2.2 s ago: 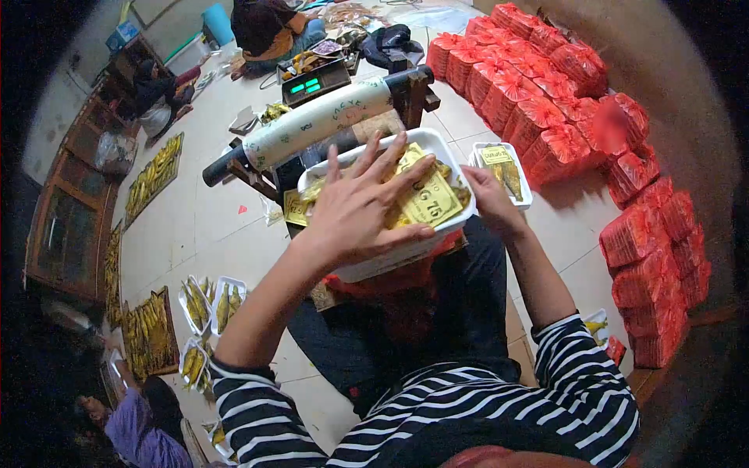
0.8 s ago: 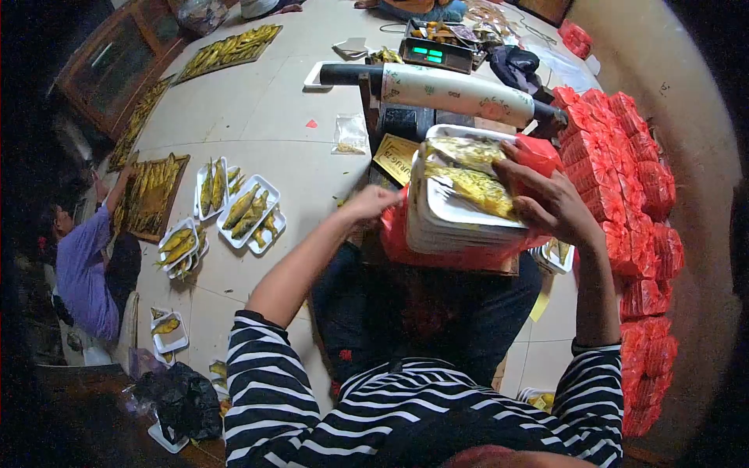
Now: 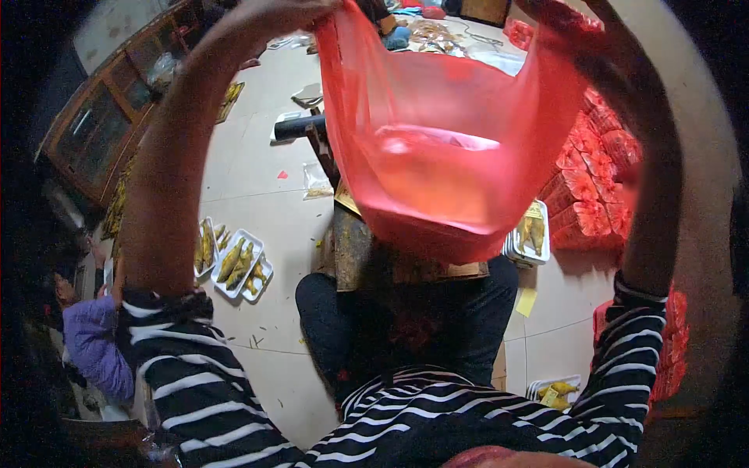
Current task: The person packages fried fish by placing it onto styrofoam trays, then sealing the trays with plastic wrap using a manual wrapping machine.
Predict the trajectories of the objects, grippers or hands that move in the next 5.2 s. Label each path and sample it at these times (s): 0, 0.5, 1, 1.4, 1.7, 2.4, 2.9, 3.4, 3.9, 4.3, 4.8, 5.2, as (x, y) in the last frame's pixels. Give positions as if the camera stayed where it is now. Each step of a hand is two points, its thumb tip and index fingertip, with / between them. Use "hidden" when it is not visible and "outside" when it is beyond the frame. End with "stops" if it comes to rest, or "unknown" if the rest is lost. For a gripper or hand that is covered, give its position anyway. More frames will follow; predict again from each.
red plastic bag: (433, 158) (461, 201) (433, 213) (432, 197) (402, 214) (419, 206) (418, 229) (409, 242) (410, 235) (444, 225) (470, 220) (547, 172)
stack of wrapped fish trays: (433, 187) (455, 218) (436, 222) (439, 201) (403, 215) (419, 208) (416, 235) (408, 249) (404, 243) (448, 226) (477, 221) (544, 178)
left hand: (339, 11)/(342, 12) (483, 77)/(490, 96) (439, 142)/(419, 134) (438, 112)/(432, 128) (347, 168)/(334, 170) (360, 174)/(381, 173) (435, 187)/(434, 164) (424, 192)/(423, 204) (409, 192)/(399, 187) (333, 224)/(316, 200) (318, 278)/(307, 272) (319, 276)/(309, 270)
right hand: (589, 43)/(560, 2) (468, 48)/(458, 8) (435, 148)/(415, 150) (460, 154)/(457, 141) (491, 283)/(496, 260) (473, 112)/(484, 118) (430, 148)/(449, 144) (424, 215)/(437, 203) (451, 244)/(453, 235) (464, 233)/(445, 218) (483, 226)/(472, 211) (567, 143)/(565, 133)

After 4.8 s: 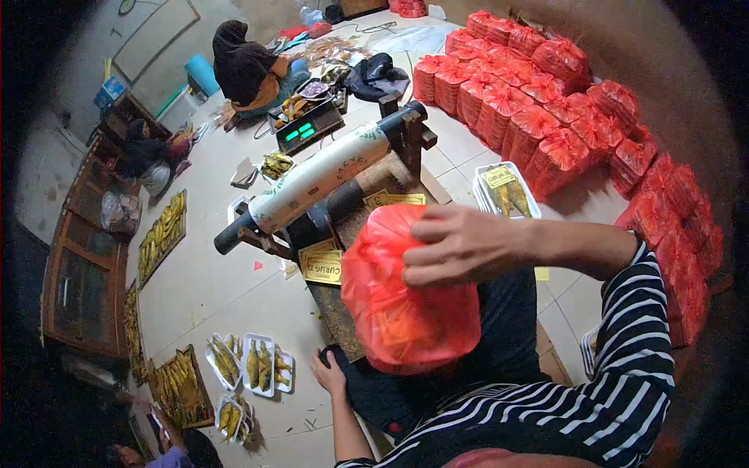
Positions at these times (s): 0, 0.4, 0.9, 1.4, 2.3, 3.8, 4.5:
red plastic bag: (410, 292) (489, 158) (459, 144) (461, 142) (446, 122) stops
stack of wrapped fish trays: (412, 302) (487, 167) (457, 147) (459, 144) (447, 115) hidden hidden
styrofoam tray of fish: (231, 418) (231, 418) (231, 418) (231, 418) (231, 418) (228, 419) (389, 300)
yellow paper label: hidden (389, 204) (389, 204) (389, 204) (389, 204) (426, 194) (414, 319)
left hand: (329, 353)/(317, 351) (330, 350)/(319, 349) (327, 346)/(321, 345) (320, 353)/(318, 353) (326, 349)/(320, 345) (249, 416)/(248, 420) (393, 344)/(394, 339)
right hand: (436, 275)/(414, 270) (495, 104)/(487, 95) (467, 118)/(462, 116) (459, 144)/(472, 158) (494, 144)/(490, 143) (432, 201)/(432, 184) (421, 296)/(420, 290)

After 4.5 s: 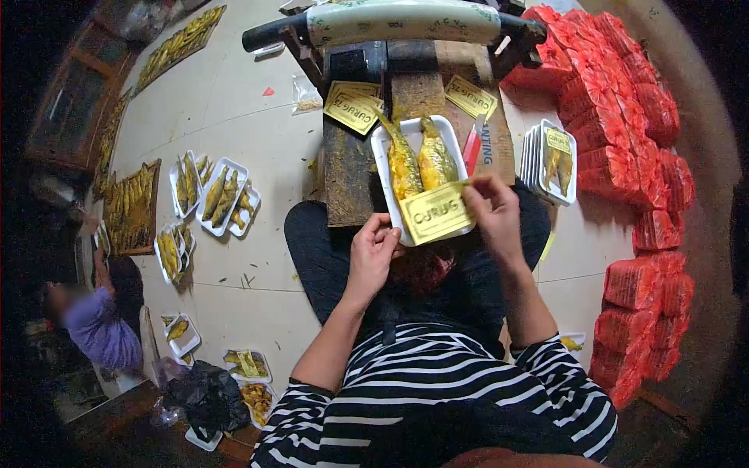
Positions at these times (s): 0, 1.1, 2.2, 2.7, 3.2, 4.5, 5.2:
styrofoam tray of fish: (421, 175) (423, 178) (423, 178) (423, 178) (415, 187) (422, 221) (421, 193)
yellow paper label: (437, 212) (422, 226) (422, 226) (422, 226) (418, 231) (419, 260) hidden
roll of plastic wrap: (404, 21) (404, 21) (411, 23) (420, 24) hidden (404, 22) (404, 22)
left hand: (398, 228)/(400, 223) (347, 42)/(343, 36) (349, 37)/(367, 50) (358, 241)/(372, 241) (389, 236)/(396, 241) (419, 241)/(376, 205) (387, 149)/(383, 143)
right hand: (466, 190)/(465, 183) (468, 102)/(472, 70) (460, 47)/(457, 48) (545, 170)/(530, 191) (494, 235)/(472, 230) (460, 190)/(453, 169) (466, 156)/(474, 147)

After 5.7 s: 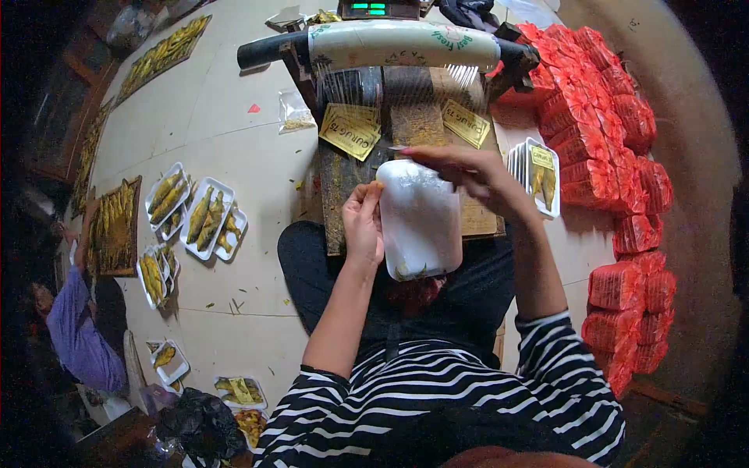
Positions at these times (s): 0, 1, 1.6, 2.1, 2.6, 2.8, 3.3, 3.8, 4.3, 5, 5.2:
styrofoam tray of fish: (419, 220) (423, 219) (527, 290) (529, 307) hidden hidden hidden hidden (560, 288) stops
yellow paper label: hidden hidden (535, 326) (517, 315) hidden hidden hidden hidden hidden hidden hidden
red utility knife: (419, 154) hidden (472, 163) stops
styrofoam tray of fish: (151, 278) (151, 278) (151, 278) (151, 278) (151, 278) (151, 278) (155, 282) (204, 323) (204, 323) (407, 200) (431, 201)
yellow paper label: hidden hidden hidden hidden hidden hidden hidden (466, 137) (464, 188) (458, 221) (434, 235)
pile of unwrapped fish trays: (160, 277) (160, 277) (160, 277) (160, 277) (160, 277) (160, 277) (164, 278) (211, 324) (224, 321) stops
left hand: (375, 186)/(376, 188) (370, 193)/(371, 190) (522, 337)/(542, 338) (475, 257)/(476, 248) (203, 282)/(201, 282) (193, 282)/(181, 278) (189, 294)/(183, 287) (238, 349)/(232, 342) (205, 353)/(206, 351) (360, 163)/(360, 161) (374, 128)/(377, 131)
right hand: (444, 166)/(420, 147) (437, 169)/(441, 163) (537, 286)/(518, 281) (546, 286)/(563, 283) (476, 116)/(473, 98) (490, 108)/(492, 100) (488, 122)/(488, 105) (480, 121)/(481, 110) (483, 180)/(476, 177) (466, 202)/(460, 189) (445, 210)/(450, 188)

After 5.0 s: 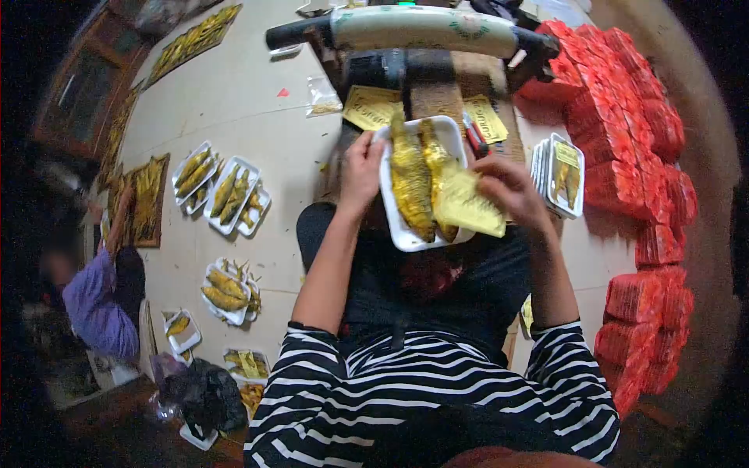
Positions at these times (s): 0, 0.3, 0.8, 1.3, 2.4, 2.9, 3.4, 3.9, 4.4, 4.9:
red utility knife: (474, 137) (474, 137) (474, 137) (474, 137) (474, 137) (474, 137) (474, 137) (474, 137) (474, 137) (511, 143)
styrofoam tray of fish: (424, 181) (446, 183) (447, 184) (447, 184) (447, 184) (444, 200) (445, 238) (442, 212) (435, 208) (428, 202)
yellow paper label: (470, 202) (447, 216) (448, 214) (448, 214) (448, 214) (447, 240) (437, 272) (438, 250) hidden hidden
left hand: (377, 142)/(378, 140) (394, 110)/(396, 113) (363, 52)/(362, 45) (368, 107)/(373, 105) (414, 250)/(420, 260) (415, 258)/(413, 255) (417, 265)/(432, 259) (440, 218)/(402, 164) (414, 156)/(414, 156) (416, 162)/(412, 162)
right hand: (478, 183)/(473, 170) (458, 192)/(464, 170) (502, 74)/(503, 67) (557, 106)/(543, 97) (505, 240)/(492, 249) (487, 245)/(463, 236) (455, 275)/(446, 268) (485, 182)/(476, 158) (498, 221)/(479, 228) (508, 159)/(510, 141)

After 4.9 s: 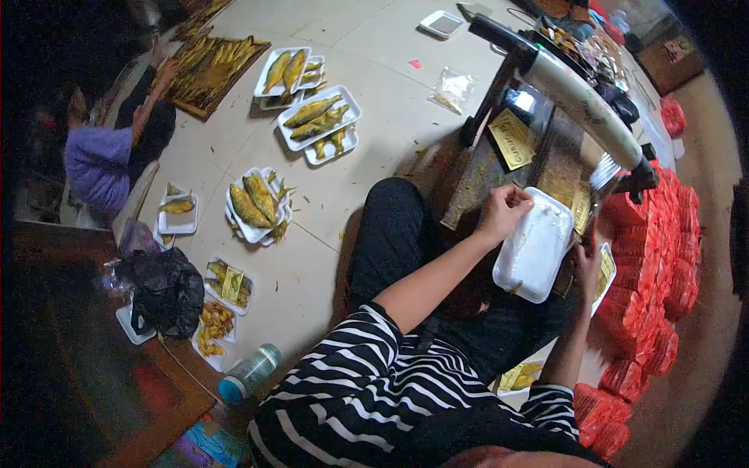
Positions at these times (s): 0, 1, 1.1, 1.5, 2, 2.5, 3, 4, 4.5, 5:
red utility knife: (589, 234) (574, 247) (572, 238) stops
styrofoam tray of fish: (534, 243) (516, 243) (515, 241) (509, 250) (536, 328) (503, 375) (526, 379) stops
styrofoam tray of fish: (253, 204) (253, 204) (253, 204) (253, 204) (253, 204) (253, 204) (253, 204) (249, 208) (502, 200) (572, 229)
yellow paper label: hidden hidden hidden hidden hidden hidden (585, 208) (590, 208) (604, 218) (549, 255)
left hand: (530, 205)/(526, 203) (504, 193)/(508, 199) (502, 194)/(509, 200) (529, 216)/(520, 196) (569, 398)/(595, 370) (554, 318)/(566, 305) (330, 202)/(319, 188) (266, 222)/(269, 221) (457, 155)/(463, 155) (535, 132)/(530, 130)
right hand: (580, 245)/(588, 232) (585, 269)/(587, 251) (577, 256)/(580, 242) (531, 194)/(533, 181) (574, 360)/(579, 352) (533, 390)/(532, 391) (598, 257)/(603, 247) (598, 221)/(603, 213) (610, 229)/(610, 221) (570, 248)/(577, 240)

